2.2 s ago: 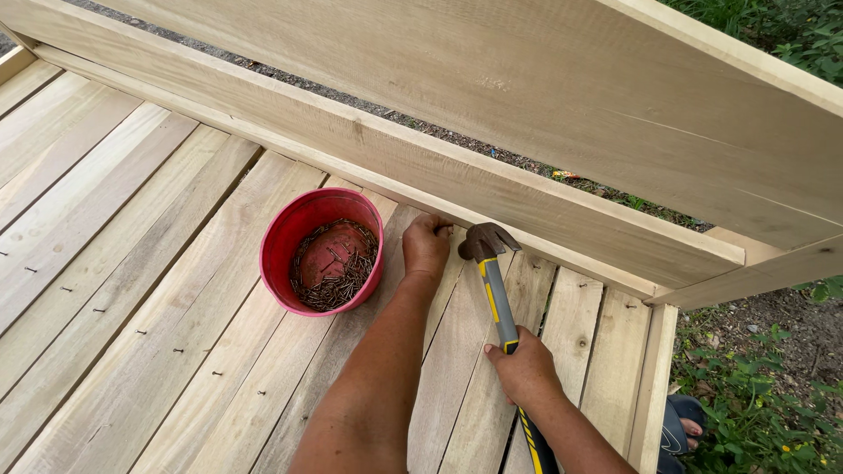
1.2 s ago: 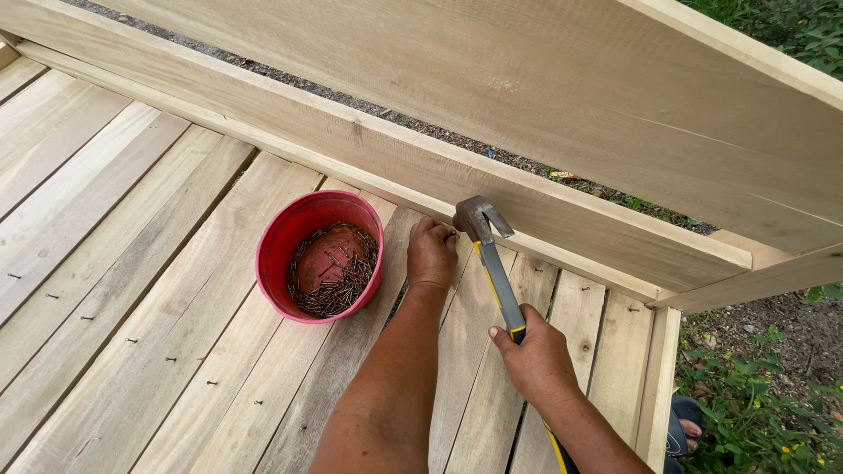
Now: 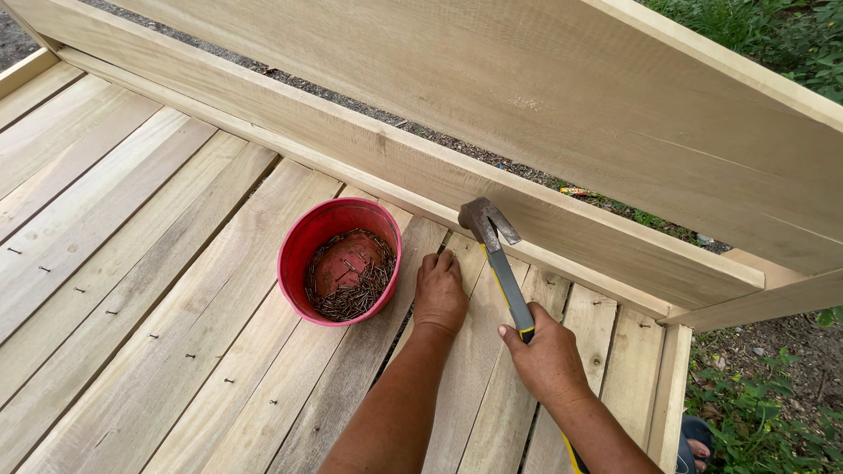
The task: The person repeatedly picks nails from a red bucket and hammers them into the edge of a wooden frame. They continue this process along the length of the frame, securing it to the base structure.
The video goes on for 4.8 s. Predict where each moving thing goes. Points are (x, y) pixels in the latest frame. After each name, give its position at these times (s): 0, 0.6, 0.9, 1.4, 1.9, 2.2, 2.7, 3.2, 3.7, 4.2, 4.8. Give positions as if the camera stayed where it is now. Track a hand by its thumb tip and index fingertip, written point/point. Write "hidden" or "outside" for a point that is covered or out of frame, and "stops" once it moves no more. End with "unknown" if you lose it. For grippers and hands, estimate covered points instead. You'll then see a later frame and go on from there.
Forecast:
claw hammer with grey and yellow handle: (511, 290) (510, 294) (506, 297) (508, 323) (504, 322) (504, 322) (505, 320) (503, 321) (482, 323) stops
red bucket of nails: (340, 261) (340, 261) (340, 261) (340, 261) (340, 261) (340, 261) (340, 261) (338, 258) (286, 264) (280, 266) (280, 266)
left hand: (454, 279)/(456, 260) (453, 278)/(456, 260) (453, 279)/(457, 263) (434, 267)/(436, 240) (437, 238)/(440, 234) (429, 253)/(428, 245) (421, 222)/(410, 231) (379, 268)/(394, 252) (329, 265)/(327, 255) (300, 251)/(307, 241) (300, 248)/(306, 240)
right hand: (503, 332)/(523, 320) (503, 337)/(520, 320) (501, 339)/(517, 328) (496, 370)/(514, 364) (495, 366)/(509, 358) (496, 366)/(513, 356) (496, 364)/(512, 356) (493, 364)/(513, 356) (471, 367)/(491, 361) (469, 361)/(489, 352) (471, 361)/(489, 354)

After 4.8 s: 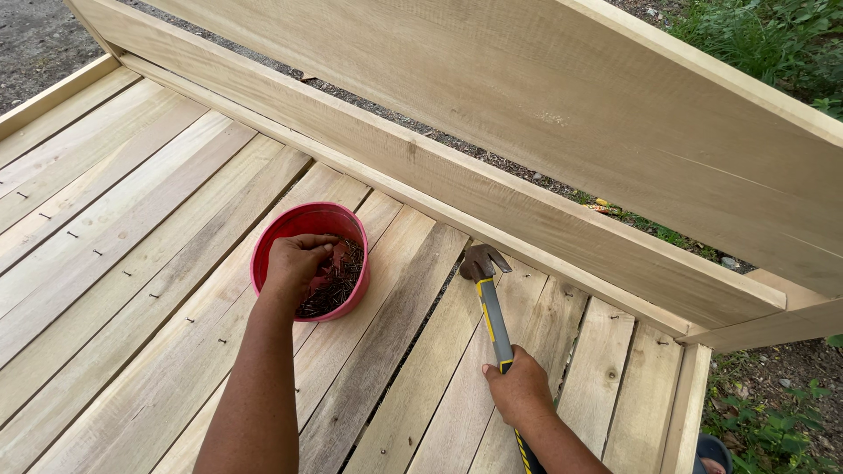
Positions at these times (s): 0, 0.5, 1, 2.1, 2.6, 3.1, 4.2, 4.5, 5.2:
claw hammer with grey and yellow handle: (497, 325) (496, 325) (496, 325) (498, 326) (507, 316) (509, 301) (492, 274) (487, 270) (505, 287)
small metal nail: (335, 245) (327, 248) (338, 248) (444, 236) (447, 235) (448, 238) (449, 233) (449, 233) (452, 240)
left hand: (328, 246)/(334, 240) (326, 246)/(326, 235) (335, 252)/(338, 239) (446, 233)/(445, 229) (449, 235)/(448, 232) (450, 236)/(451, 233) (437, 269)/(444, 261) (437, 269)/(444, 260) (449, 241)/(448, 240)
right hand: (485, 366)/(503, 361) (486, 367)/(503, 361) (486, 368)/(504, 359) (486, 368)/(504, 362) (496, 358)/(513, 357) (498, 338)/(519, 335) (486, 310)/(507, 298) (479, 301)/(497, 292) (502, 326)/(518, 323)

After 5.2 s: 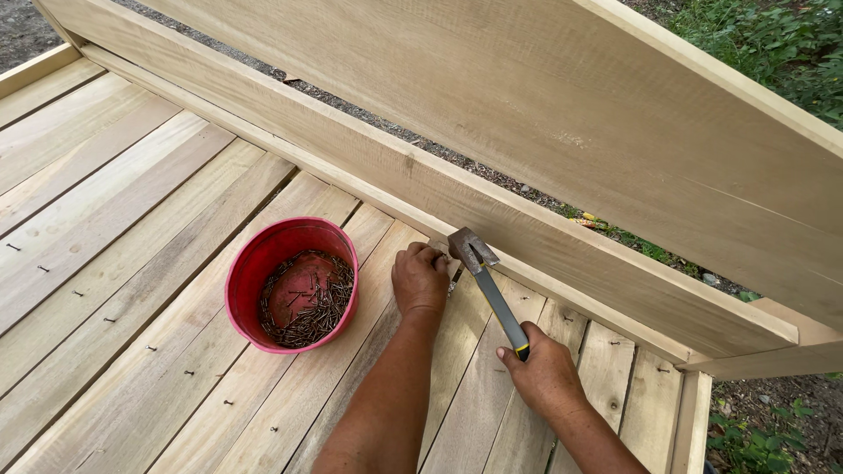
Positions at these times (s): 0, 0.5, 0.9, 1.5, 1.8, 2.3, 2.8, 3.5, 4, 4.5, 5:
claw hammer with grey and yellow handle: (502, 309) (513, 318) (505, 324) (483, 295) (495, 277) (495, 292) (501, 323) (500, 326) (499, 322) (487, 301) (486, 300)
left hand: (442, 258)/(440, 258) (444, 251)/(445, 251) (432, 285)/(435, 277) (430, 294)/(439, 279) (431, 299)/(438, 282) (431, 290)/(438, 280) (445, 262)/(448, 246) (434, 264)/(446, 250) (423, 306)/(428, 277) (425, 312)/(428, 279) (427, 305)/(430, 276)
right hand: (499, 352)/(515, 348) (507, 359)/(523, 357) (497, 365)/(517, 359) (480, 337)/(501, 330) (486, 322)/(506, 314) (484, 336)/(506, 328) (493, 364)/(513, 362) (495, 370)/(515, 359) (491, 362)/(509, 356) (478, 342)/(493, 335) (481, 346)/(497, 335)

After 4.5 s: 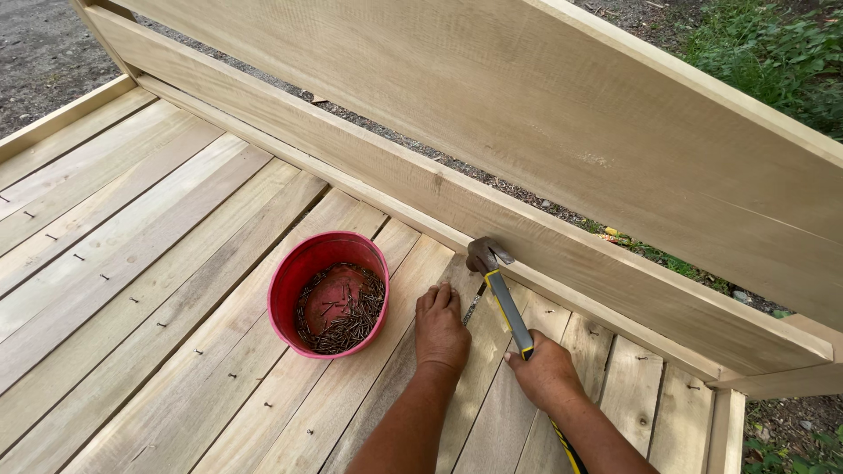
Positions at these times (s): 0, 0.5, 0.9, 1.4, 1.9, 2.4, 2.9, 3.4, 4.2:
claw hammer with grey and yellow handle: (511, 313) (510, 312) (505, 314) (510, 310) (506, 315) (494, 332) stops
small metal nail: hidden hidden hidden hidden hidden hidden hidden (372, 279) (354, 271)
left hand: (450, 323)/(453, 292) (452, 316)/(454, 288) (451, 321)/(454, 290) (452, 321)/(454, 291) (450, 320)/(453, 291) (427, 271)/(430, 261) (367, 294)/(387, 276) (371, 283)/(371, 278) (349, 271)/(346, 253)
right hand: (503, 354)/(518, 347) (506, 357)/(522, 347) (504, 357)/(518, 346) (505, 356)/(523, 343) (504, 364)/(519, 355) (498, 377)/(510, 368) stops

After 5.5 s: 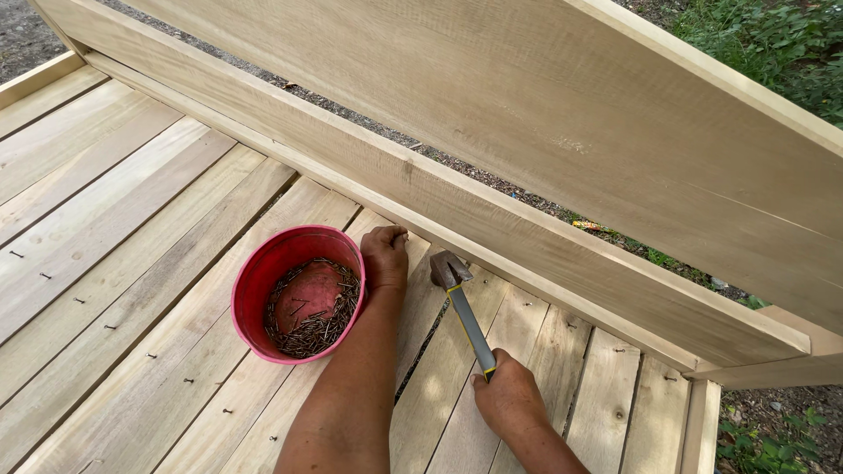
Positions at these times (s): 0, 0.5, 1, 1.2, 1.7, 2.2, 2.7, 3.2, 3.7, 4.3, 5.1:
claw hammer with grey and yellow handle: (473, 332) (470, 310) (453, 288) (454, 287) (444, 278) (450, 282) (453, 286) (448, 307) stops
small metal nail: hidden hidden hidden hidden hidden hidden hidden hidden hidden (324, 281) (387, 282)
left hand: (406, 229)/(406, 226) (413, 241)/(411, 238) (406, 248)/(408, 245) (395, 266)/(398, 262) (395, 273)/(400, 264) (395, 274)/(400, 265) (395, 274)/(401, 270) (398, 253)/(399, 250) (333, 310)/(352, 286) (321, 282)/(326, 280) (385, 286)/(386, 279)
right hand: (474, 377)/(488, 372) (465, 354)/(486, 344) (451, 328)/(468, 319) (447, 323)/(467, 310) (439, 321)/(454, 311) (446, 328)/(462, 314) (446, 326)/(463, 311) (449, 354)/(462, 341) stops

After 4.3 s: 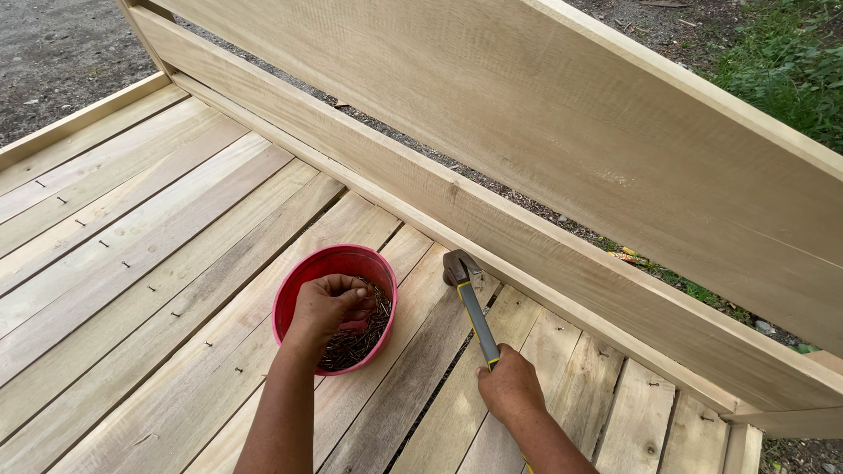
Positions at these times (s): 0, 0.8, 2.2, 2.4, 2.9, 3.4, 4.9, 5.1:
claw hammer with grey and yellow handle: (479, 324) (480, 324) (468, 298) (460, 278) (457, 278) (449, 281) (454, 313) (453, 328)
small metal nail: (365, 290) (426, 294) (416, 236) (416, 236) (416, 240) (400, 240) hidden hidden
left hand: (363, 290)/(367, 288) (424, 298)/(426, 291) (418, 238)/(416, 239) (418, 237)/(416, 237) (413, 240)/(412, 230) (398, 246)/(395, 235) (387, 240)/(390, 229) (392, 253)/(391, 231)
right hand: (479, 370)/(492, 364) (479, 370)/(493, 360) (464, 339)/(481, 336) (455, 316)/(473, 311) (458, 314)/(474, 308) (455, 317)/(467, 302) (448, 359)/(466, 351) (451, 374)/(463, 365)

